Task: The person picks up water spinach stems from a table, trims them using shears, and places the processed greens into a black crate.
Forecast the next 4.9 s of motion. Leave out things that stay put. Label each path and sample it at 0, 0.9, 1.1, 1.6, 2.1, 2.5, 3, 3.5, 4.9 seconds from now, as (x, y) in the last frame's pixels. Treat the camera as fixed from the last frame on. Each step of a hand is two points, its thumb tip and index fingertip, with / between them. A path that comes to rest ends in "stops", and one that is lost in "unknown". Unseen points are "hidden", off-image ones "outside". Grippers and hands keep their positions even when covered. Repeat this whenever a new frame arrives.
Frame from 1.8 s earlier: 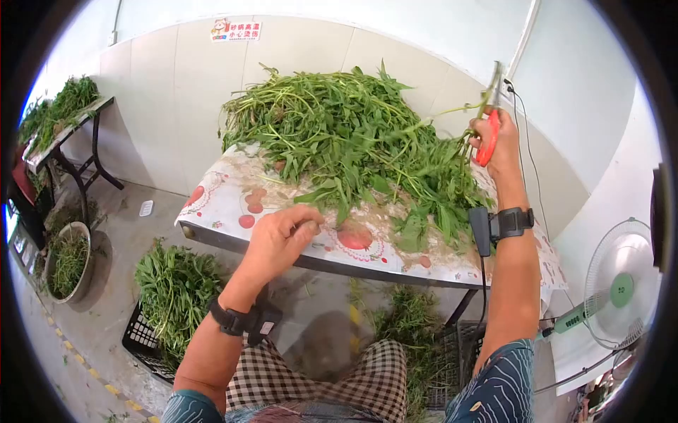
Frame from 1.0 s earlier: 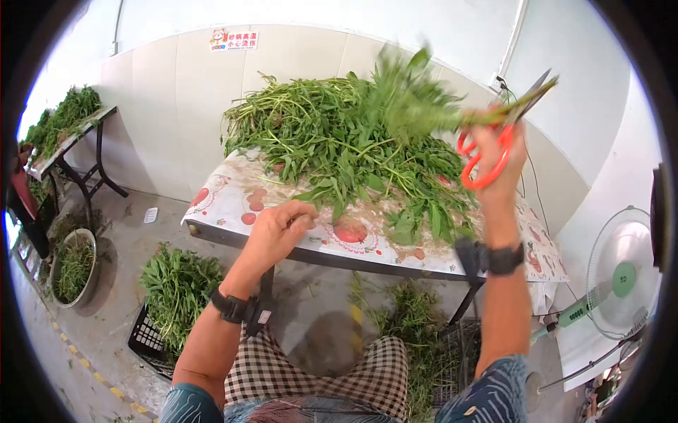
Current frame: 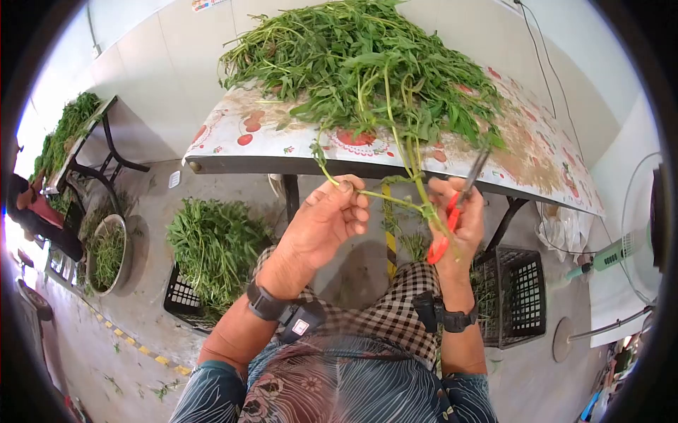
red-handled shears: (457, 206) (427, 258) (431, 258) (435, 273) (484, 227) (469, 218) (445, 225) (456, 254) (523, 185)
long branching water spinach stem: (411, 169) (412, 167) (412, 166) (404, 169) (416, 165) (412, 170) (412, 170) (420, 170) (436, 147)
bunch of trimmed water spinach shoots: hidden hidden hidden (300, 203) (344, 205) (349, 208) (346, 209) (363, 155) (274, 164)
left hand: (342, 184)/(359, 182) (350, 203)/(360, 204) (353, 209)/(363, 211) (338, 194)/(352, 194) (412, 210)/(423, 196) (417, 225)/(423, 222) (408, 226)/(409, 223) (430, 176)/(428, 173) (287, 149)/(296, 146)
right hand: (428, 207)/(450, 183) (416, 266)/(415, 240) (421, 261)/(418, 241) (438, 271)/(423, 258) (463, 233)/(475, 207) (451, 236)/(448, 203) (432, 241)/(447, 206) (445, 265)/(453, 229) (515, 189)/(514, 171)

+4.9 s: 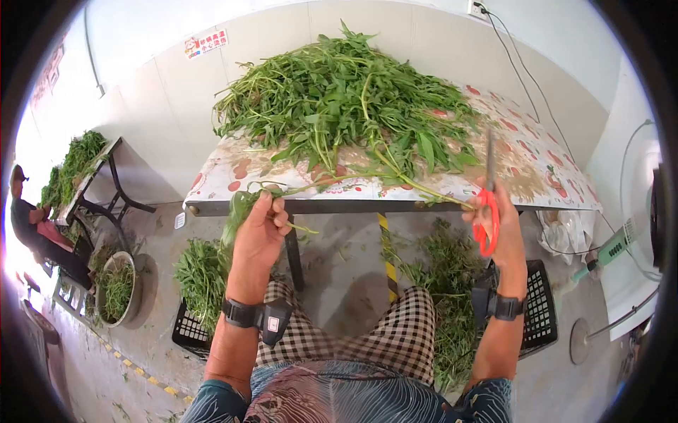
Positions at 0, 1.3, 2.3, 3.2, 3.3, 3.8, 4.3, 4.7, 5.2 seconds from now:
red-handled shears: (488, 198) (412, 253) (401, 233) (475, 234) (483, 233) (496, 228) (524, 215) (483, 176) (507, 165)
long branching water spinach stem: (400, 176) (393, 183) (384, 183) (426, 176) (432, 178) (445, 172) (455, 168) (444, 148) (467, 134)
bunch of trimmed water spinach shoots: (254, 206) (268, 208) (259, 206) (322, 188) (324, 190) (326, 193) (322, 195) (311, 196) (323, 193)
left hand: (264, 193)/(272, 190) (292, 184)/(314, 185) (263, 190)/(283, 188) (345, 177)/(357, 175) (347, 180)/(358, 179) (353, 188)/(363, 189) (345, 192)/(355, 196) (331, 195)/(341, 197) (356, 193)/(367, 196)
right hand: (478, 203)/(480, 186) (414, 252)/(395, 249) (391, 235)/(387, 231) (467, 222)/(469, 220) (472, 222)/(479, 220) (496, 217)/(488, 217) (509, 206)/(515, 201) (486, 184)/(486, 164) (491, 169)/(493, 149)

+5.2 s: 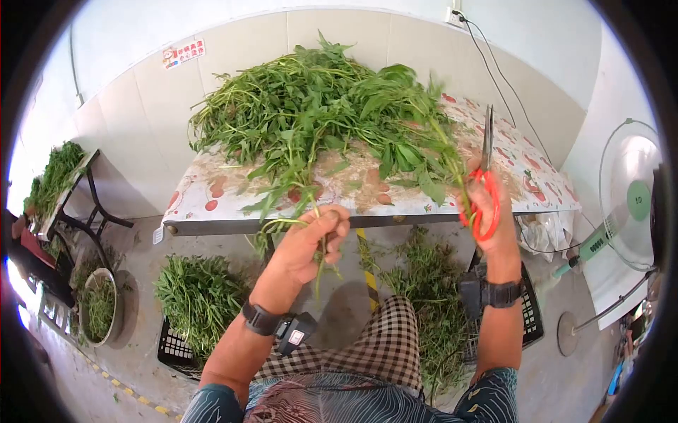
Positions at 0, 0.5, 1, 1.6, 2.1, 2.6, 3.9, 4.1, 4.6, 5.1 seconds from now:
red-handled shears: (485, 178) (415, 231) (410, 246) (401, 248) (404, 227) (382, 254) (449, 179) (443, 181) (487, 167) (389, 266)
long branching water spinach stem: (445, 148) (384, 198) (384, 211) (380, 219) (387, 209) (355, 197) (348, 182) (356, 183) (366, 182) (360, 187)
bunch of trimmed water spinach shoots: (302, 214) (331, 210) (322, 218) (327, 241) (328, 238) (256, 216) (266, 210) (266, 209) (266, 221) (266, 214)
left hand: (334, 213)/(346, 214) (372, 200)/(381, 203) (352, 217)/(358, 218) (376, 275)/(375, 272) (376, 286)/(382, 284) (291, 207)/(305, 200) (306, 192)/(321, 192) (293, 198)/(312, 194) (310, 213)/(320, 201) (310, 197)/(322, 191)
right hand: (470, 183)/(471, 162) (396, 249)/(395, 225) (391, 260)/(392, 239) (383, 255)/(389, 234) (385, 235)/(388, 212) (374, 266)/(370, 231) (457, 188)/(443, 161) (448, 190)/(438, 170) (477, 163)/(473, 151) (410, 282)/(367, 250)

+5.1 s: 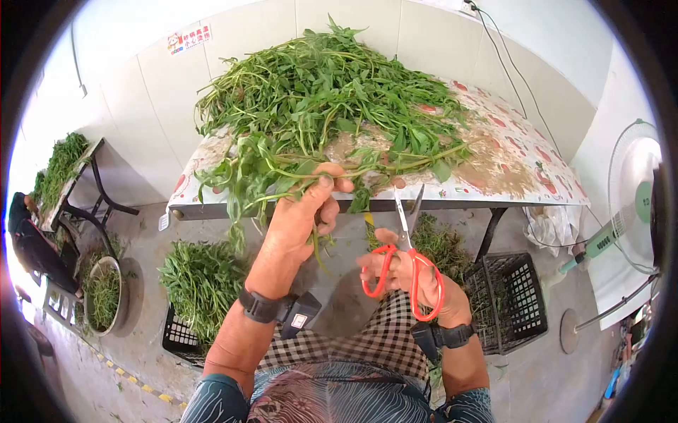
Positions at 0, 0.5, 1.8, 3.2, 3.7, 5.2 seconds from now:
red-handled shears: (406, 252) (388, 236) (387, 236) (382, 239) (373, 244) (388, 239)
long branching water spinach stem: (376, 169) (373, 177) (377, 179) (368, 185) (365, 189) (376, 220)
bunch of trimmed water spinach shoots: (278, 196) (270, 196) (261, 197) (218, 207) (223, 209) (241, 212)
left hand: (325, 177)/(337, 172) (308, 175)/(325, 170) (292, 179)/(312, 181) (232, 180)/(246, 178) (252, 190)/(267, 190) (263, 191)/(274, 189)
right hand: (428, 268)/(382, 235) (412, 232)/(357, 250) (411, 228)/(359, 244) (390, 236)/(359, 242) (376, 244)/(352, 244) (387, 238)/(368, 242)

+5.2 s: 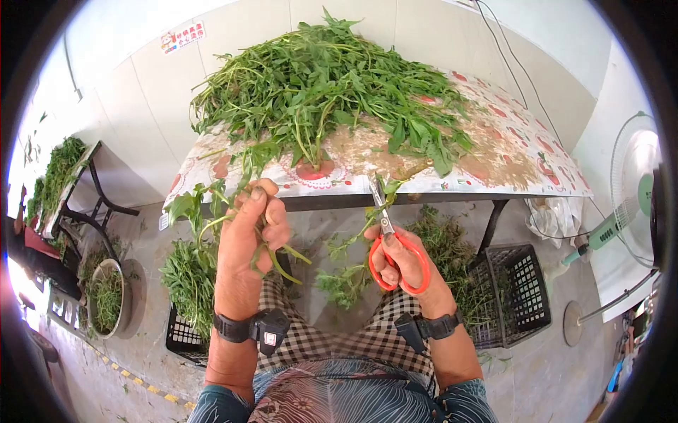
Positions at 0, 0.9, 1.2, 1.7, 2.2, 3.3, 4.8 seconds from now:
red-handled shears: (389, 235) (395, 243) (420, 231) (389, 255) (381, 259) (426, 230) (488, 149)
long branching water spinach stem: (376, 215) (381, 234) (408, 221) (378, 241) (388, 225) (315, 220) (368, 208)
bunch of trimmed water spinach shoots: (235, 211) (247, 215) (226, 216) (288, 226) (313, 228) (281, 239) (271, 236)
left hand: (257, 188)/(268, 186) (271, 191)/(281, 192) (243, 190)/(255, 192) (321, 216)/(334, 221) (366, 254)/(371, 247) (286, 234)/(294, 212) (300, 241)/(314, 230)
right hand: (389, 233)/(369, 238) (413, 236)/(373, 240) (449, 229)/(400, 218) (378, 264)/(371, 255) (377, 278)/(358, 275) (420, 223)/(407, 212) (471, 126)/(472, 110)

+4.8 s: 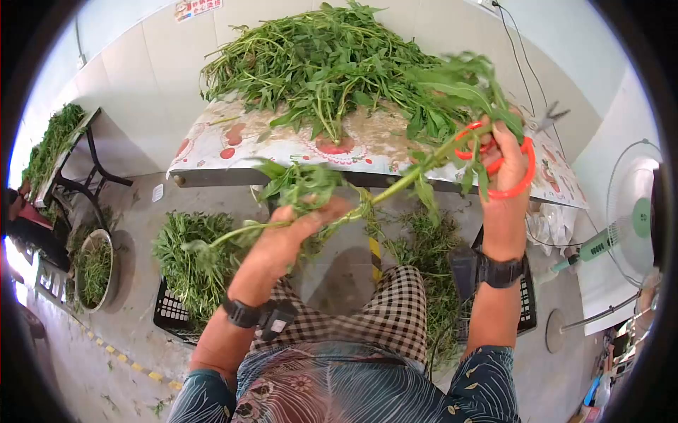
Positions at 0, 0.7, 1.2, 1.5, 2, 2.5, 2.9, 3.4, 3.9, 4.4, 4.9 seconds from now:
red-handled shears: (513, 146) (459, 118) (460, 211) (439, 241) (420, 248) (415, 238) (411, 232) (415, 229) (411, 229) (408, 233) (393, 292)
long branching water spinach stem: (397, 186) (364, 184) (364, 213) (377, 211) (372, 193) (366, 202) (386, 220) (384, 221) (375, 225) (362, 227) (354, 194)
bunch of trimmed water spinach shoots: (291, 206) (319, 231) (317, 249) (319, 265) (315, 254) (308, 258) (319, 261) (318, 267) (314, 266) (307, 265) (285, 226)
left hand: (324, 213)/(335, 205) (342, 227)/(356, 226) (342, 248)/(359, 248) (346, 275)/(362, 278) (330, 262)/(344, 264) (329, 261)/(341, 263) (342, 289)/(352, 291) (342, 290)/(351, 292) (337, 280)/(349, 286) (331, 273)/(346, 279) (326, 242)/(335, 243)
right hand: (501, 122)/(501, 109) (456, 100)/(441, 111) (477, 211)/(441, 200) (445, 244)/(421, 231) (425, 263)/(403, 243) (416, 242)/(397, 231) (411, 234)/(393, 230) (428, 226)/(393, 241) (419, 220)/(390, 227) (415, 228)/(387, 227) (390, 293)/(377, 293)

